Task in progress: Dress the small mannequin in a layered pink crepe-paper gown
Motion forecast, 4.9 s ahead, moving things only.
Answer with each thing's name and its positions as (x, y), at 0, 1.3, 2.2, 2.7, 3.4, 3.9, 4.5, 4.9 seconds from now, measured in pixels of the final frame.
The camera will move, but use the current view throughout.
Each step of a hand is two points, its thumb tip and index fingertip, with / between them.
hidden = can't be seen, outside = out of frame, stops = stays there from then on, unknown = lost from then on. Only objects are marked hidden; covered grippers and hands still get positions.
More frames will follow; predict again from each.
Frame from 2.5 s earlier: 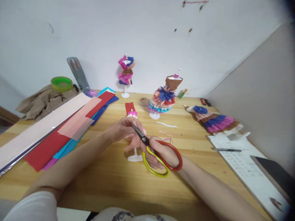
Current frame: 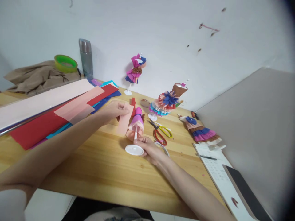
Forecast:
small pink crepe-paper strip: (124, 120) (142, 120) (145, 119) (143, 119) (142, 119) (142, 111) (138, 105) (139, 105)
thin white tape roll: (161, 150) (161, 150) (161, 150) (161, 150) (156, 152) (154, 114) (156, 104) (153, 101)
left hand: (130, 113)/(129, 114) (152, 121)/(148, 122) (150, 120)/(144, 123) (149, 120)/(144, 121) (149, 119)/(145, 121) (150, 111)/(149, 114) (144, 102)/(147, 107) (144, 101)/(147, 104)
right hand: (132, 140)/(138, 148) (150, 111)/(154, 116) (167, 106)/(167, 114) (161, 135)/(159, 137) (161, 144)/(161, 145) (158, 111)/(160, 108) (152, 113)/(151, 108) (151, 111)/(150, 111)

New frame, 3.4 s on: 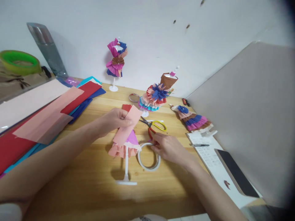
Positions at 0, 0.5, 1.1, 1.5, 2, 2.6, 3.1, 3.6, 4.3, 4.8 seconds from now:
small pink crepe-paper strip: (128, 125) (126, 118) (120, 111) (120, 110) (116, 105) (138, 113) (142, 124) (139, 124) (135, 122) (135, 122)
thin white tape roll: (149, 157) (139, 121) (138, 110) (134, 107) (128, 97) (135, 116) (129, 103) stops
left hand: (135, 125)/(132, 127) (134, 117)/(135, 119) (126, 106)/(131, 111) (126, 104)/(130, 107) (123, 99)/(126, 103) (136, 116)/(138, 117) (128, 107)/(126, 106) (129, 107)/(126, 106) (131, 108)/(128, 108) (131, 108)/(127, 108)
right hand: (154, 145)/(154, 146) (144, 114)/(147, 108) (136, 121)/(135, 114) (135, 116)/(134, 118) (142, 121)/(139, 122) (149, 107)/(151, 110) (137, 118)/(142, 123) (135, 118)/(137, 119) (136, 116)/(139, 119) (134, 113)/(140, 117)

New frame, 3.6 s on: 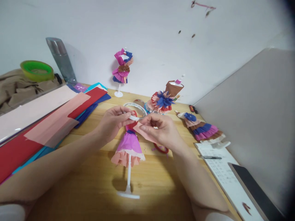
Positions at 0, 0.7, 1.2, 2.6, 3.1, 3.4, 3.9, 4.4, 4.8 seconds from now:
small pink crepe-paper strip: (144, 131) (140, 129) (139, 129) (138, 131) (135, 124) (135, 125) (136, 124) (139, 122) (140, 123)
thin white tape roll: (135, 112) (134, 112) (134, 112) (132, 119) (131, 116) (131, 115) (130, 114) (126, 111) (128, 112)
left hand: (134, 114)/(131, 113) (136, 116)/(133, 115) (135, 115)/(132, 114) (131, 125)/(127, 131) (129, 120)/(122, 128) (130, 121)/(125, 127) (133, 121)/(130, 126) (130, 118)/(125, 125) (133, 118)/(127, 126)
right hand: (140, 125)/(142, 127) (140, 123)/(143, 126) (139, 120)/(145, 124) (140, 123)/(135, 118) (139, 120)/(145, 122) (139, 122)/(143, 125) (137, 122)/(139, 125) (137, 121)/(137, 125) (136, 121)/(135, 124)

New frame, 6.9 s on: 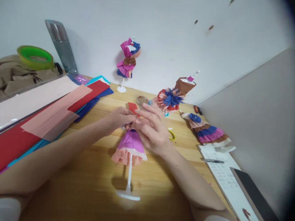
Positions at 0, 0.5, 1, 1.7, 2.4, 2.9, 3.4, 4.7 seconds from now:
small pink crepe-paper strip: (141, 123) (143, 123) (145, 122) (143, 123) (140, 126) (138, 126) (146, 124) (144, 113)
thin white tape roll: (129, 125) (130, 124) (138, 113) (136, 111) (136, 111) (136, 112) (137, 113) (136, 110)
right hand: (138, 126)/(133, 130) (154, 109)/(153, 119) (145, 116)/(152, 121) (142, 123)/(145, 126) (144, 123)/(144, 129) (142, 122)/(148, 127) (148, 116)/(151, 119) (138, 122)/(142, 133)

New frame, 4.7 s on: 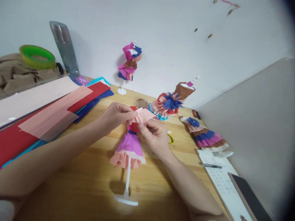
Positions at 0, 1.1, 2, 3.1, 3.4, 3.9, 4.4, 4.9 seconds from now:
small pink crepe-paper strip: (144, 116) (143, 126) (144, 125) (148, 123) (147, 124) stops
left hand: (137, 114)/(131, 124) (136, 122)/(131, 125) stops
right hand: (138, 124)/(142, 136) (141, 125)/(143, 129) (140, 126)/(141, 130) (141, 122)/(146, 126) (145, 122)/(148, 128) (145, 123)/(148, 128) (143, 123)/(147, 129) (145, 123)/(147, 126)

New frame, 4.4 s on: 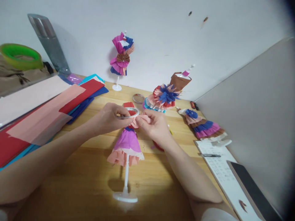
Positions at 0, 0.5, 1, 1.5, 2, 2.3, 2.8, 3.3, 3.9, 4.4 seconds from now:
small pink crepe-paper strip: (141, 120) (140, 120) (139, 120) (140, 120) (137, 121) (137, 124) (133, 124) (135, 125) (131, 133) (129, 132)
thin white tape roll: (129, 113) (128, 111) (128, 112) (129, 112) (129, 112) (130, 115) (127, 119) (128, 120) (125, 122) (124, 120)
left hand: (132, 120)/(127, 124) (131, 118)/(124, 123) (132, 118)/(126, 122) (131, 120)/(125, 125) (130, 119)/(125, 124) (132, 123)/(123, 129) (133, 114)/(125, 125) (136, 115)/(130, 127) (132, 129)/(113, 129) (132, 127)/(115, 129)
right hand: (138, 119)/(143, 125) (140, 119)/(142, 122) (137, 119)/(139, 124) (134, 119)/(138, 124) (136, 113)/(133, 116) (135, 115)/(134, 117) (135, 115)/(134, 118) (134, 115)/(136, 119) (134, 121)/(135, 131) (133, 124)/(139, 128)

